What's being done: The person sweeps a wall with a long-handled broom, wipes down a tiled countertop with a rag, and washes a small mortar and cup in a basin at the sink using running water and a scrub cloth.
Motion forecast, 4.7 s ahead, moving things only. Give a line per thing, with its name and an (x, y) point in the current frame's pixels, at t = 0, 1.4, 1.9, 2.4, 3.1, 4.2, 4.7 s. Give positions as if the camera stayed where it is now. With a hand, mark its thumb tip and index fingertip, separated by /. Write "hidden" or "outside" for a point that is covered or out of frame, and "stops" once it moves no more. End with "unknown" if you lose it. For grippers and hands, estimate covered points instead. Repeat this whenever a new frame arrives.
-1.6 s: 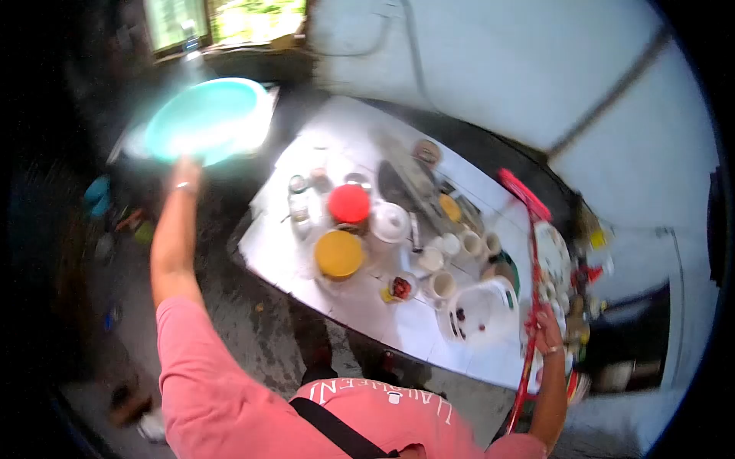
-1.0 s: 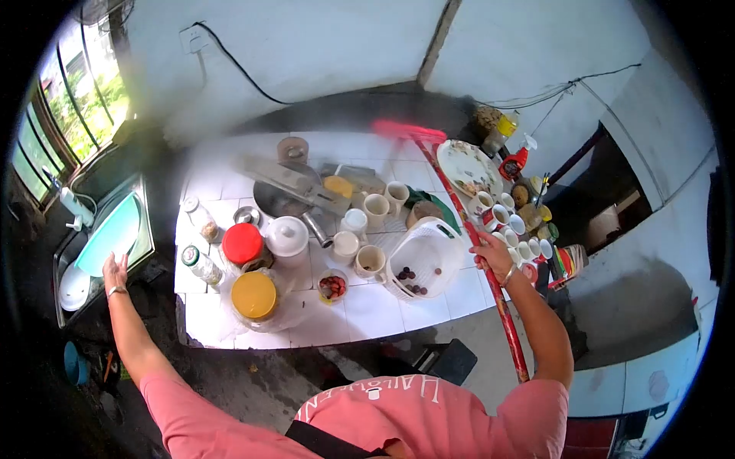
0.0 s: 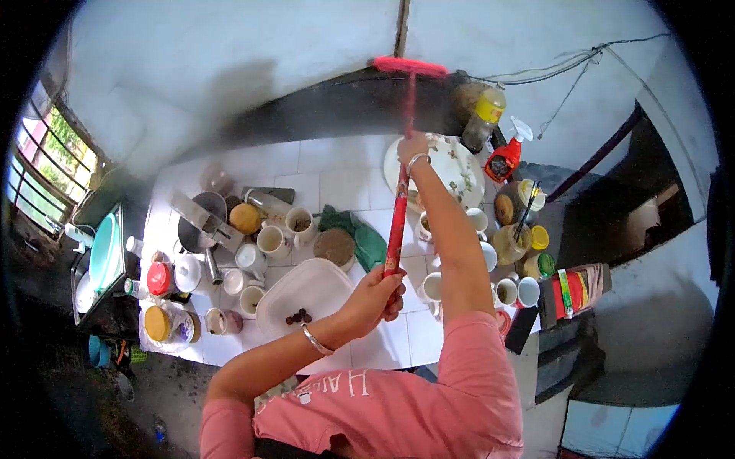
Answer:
red long-handled broom: (405, 170) (424, 117) (411, 112) (397, 121) (401, 124) (383, 128) (294, 154)
left hand: (401, 278)/(402, 278) (343, 230)/(343, 199) (354, 180)/(361, 152) (343, 202)/(347, 171) (355, 238)/(351, 218) (320, 200)/(317, 202) (132, 351)/(124, 330)
right hand: (405, 141)/(406, 137) (403, 127)/(411, 117) (406, 105)/(414, 105) (393, 120)/(394, 116) (394, 137)/(395, 127) (380, 131)/(385, 126) (263, 179)/(271, 177)

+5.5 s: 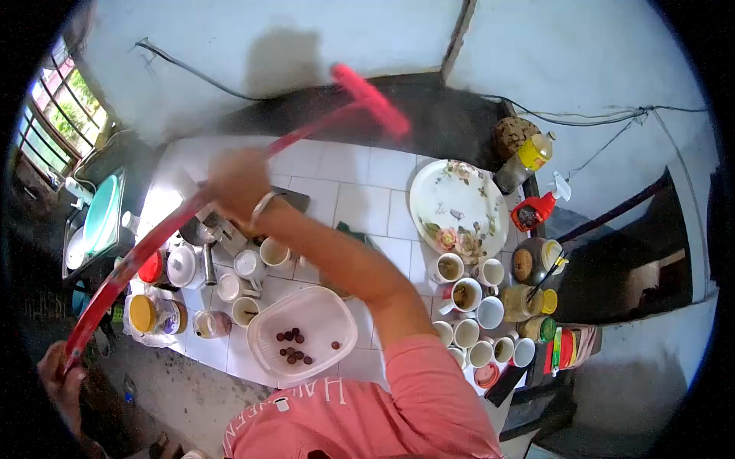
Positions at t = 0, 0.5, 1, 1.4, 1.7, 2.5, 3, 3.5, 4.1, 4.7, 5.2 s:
red long-handled broom: (235, 176) (371, 150) (285, 171) (372, 134) (343, 143) (294, 226) (120, 251) (225, 214) (108, 284) (145, 284) (82, 283)
left hand: (81, 367)/(65, 337) (281, 213)/(276, 219) (148, 335)/(149, 331) (305, 184)/(302, 193) (272, 213)/(275, 224) (205, 339)/(206, 336) (69, 368)/(68, 361) (148, 301)/(154, 303) (90, 395)/(94, 393) (98, 368)/(103, 366) (64, 382)/(69, 384)
right hand: (218, 191)/(231, 182) (382, 145)/(390, 139) (276, 186)/(281, 179) (377, 126)/(387, 119) (354, 139)/(356, 135) (318, 213)/(325, 205) (130, 243)/(135, 236) (264, 197)/(273, 188) (131, 270)/(136, 261) (187, 263)/(197, 248) (101, 272)/(107, 260)

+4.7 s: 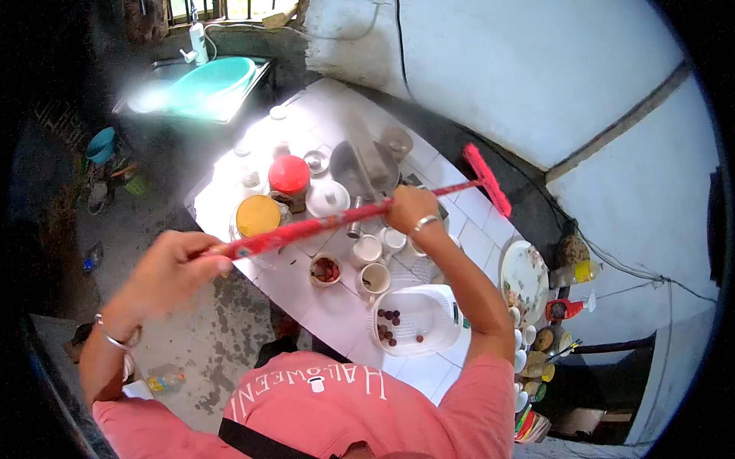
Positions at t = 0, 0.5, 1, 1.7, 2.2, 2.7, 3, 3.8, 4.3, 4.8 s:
red long-handled broom: (379, 209) (243, 136) (414, 212) (281, 148) (380, 170) (538, 267) (550, 266) (549, 267) (543, 261) (524, 197)
left hand: (228, 264)/(227, 264) (93, 240)/(94, 246) (291, 255)/(290, 254) (130, 247)/(135, 263) (162, 322)/(163, 310) (482, 351)/(476, 341) (505, 325)/(503, 316) (511, 337)/(506, 319) (494, 319)/(488, 294) (529, 329)/(510, 278)
right hand: (387, 212)/(400, 205) (256, 143)/(268, 137) (421, 213)/(432, 209) (277, 159)/(287, 153) (346, 179)/(355, 176) (516, 253)/(522, 246) (540, 250)/(544, 249) (531, 248)/(534, 254) (524, 246)/(526, 251) (497, 181)/(498, 179)

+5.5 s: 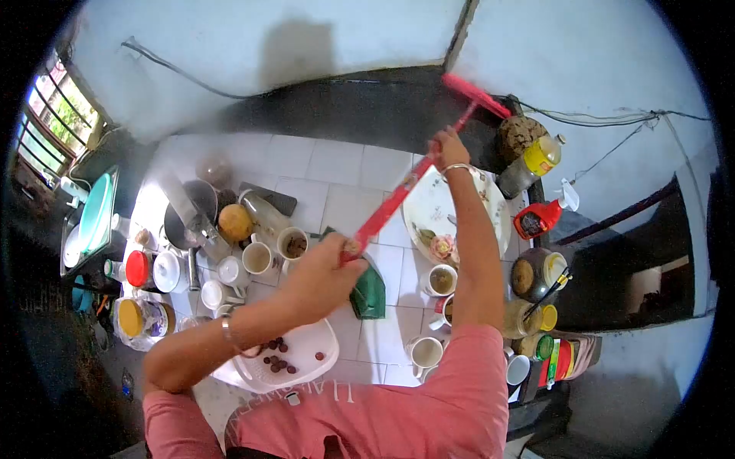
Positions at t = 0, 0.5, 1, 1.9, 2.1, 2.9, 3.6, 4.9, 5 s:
red long-handled broom: (423, 166) (265, 210) (308, 175) (254, 240) (173, 258) (135, 266) (95, 276) (48, 280) (48, 279)
left hand: (359, 267)/(346, 259) (171, 414)/(162, 395) (232, 280)/(233, 276) (183, 361)/(185, 352) (134, 377)/(138, 368) (92, 353)/(94, 346) (70, 359)/(71, 351) unknown
right hand: (429, 145)/(434, 141) (277, 202)/(281, 193) (340, 150)/(345, 144) (301, 202)/(306, 192) (213, 221)/(216, 214) (189, 236)/(196, 225) (134, 243)/(140, 231) (70, 264)/(73, 258) (66, 268)/(69, 262)

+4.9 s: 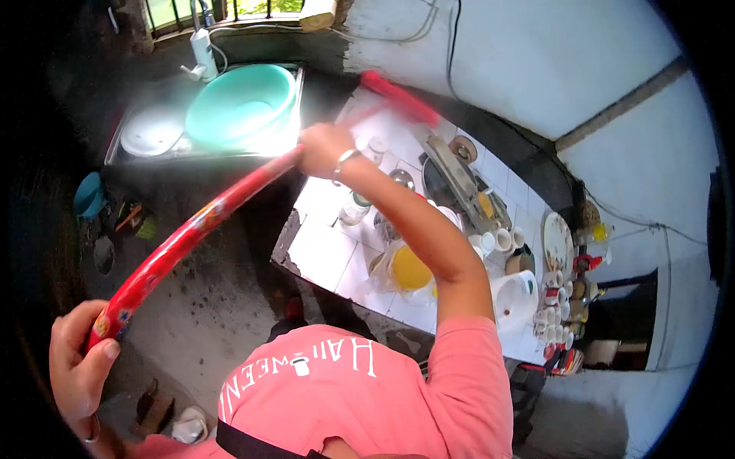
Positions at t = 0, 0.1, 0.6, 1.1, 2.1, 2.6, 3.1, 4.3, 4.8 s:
red long-handled broom: (281, 164) (267, 161) (431, 170) (537, 209) (420, 189) (332, 170) (310, 159) (358, 133) (538, 257)
left hand: (114, 347)/(109, 318) (95, 352)/(86, 319) (272, 300)/(267, 271) (514, 229)/(504, 230) (308, 306)/(311, 282) (186, 321)/(189, 285) (137, 322)/(139, 286) (101, 411)/(85, 353) (508, 369)/(505, 351)
right hand: (304, 158)/(311, 152) (285, 159)/(293, 153) (430, 166)/(436, 158) (525, 201)/(534, 199) (419, 179)/(424, 171) (347, 157)/(355, 152) (330, 147)/(335, 140) (329, 119)/(335, 113) (522, 214)/(521, 204)

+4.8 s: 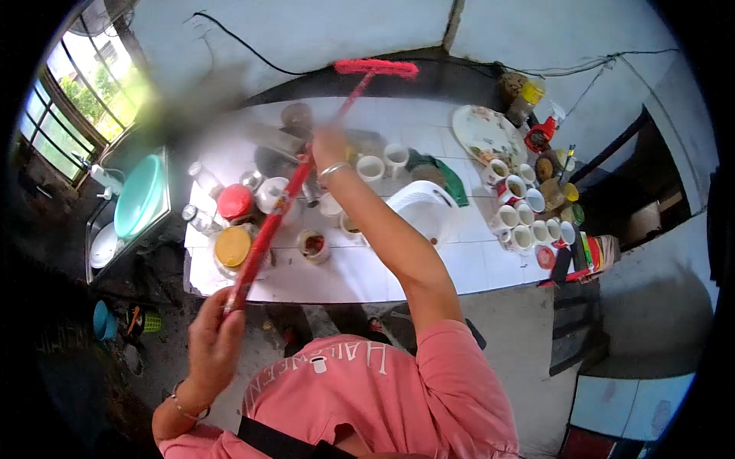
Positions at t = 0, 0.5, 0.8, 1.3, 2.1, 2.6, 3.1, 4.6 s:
red long-handled broom: (308, 163) (443, 188) (469, 188) (516, 132) (518, 124) (520, 127) (516, 127) (453, 118)
left hand: (235, 315)/(235, 293) (424, 246)/(426, 219) (438, 235)/(442, 212) (407, 246)/(404, 239) (400, 250)/(397, 244) (398, 253)/(396, 245) (410, 248)/(407, 242) (448, 171)/(450, 153)
right hand: (313, 132)/(322, 122) (445, 193)/(437, 194) (475, 236)/(475, 228) (515, 148)/(513, 142) (520, 137)/(517, 133) (523, 143)/(521, 135) (514, 124)/(513, 127) (445, 120)/(448, 110)

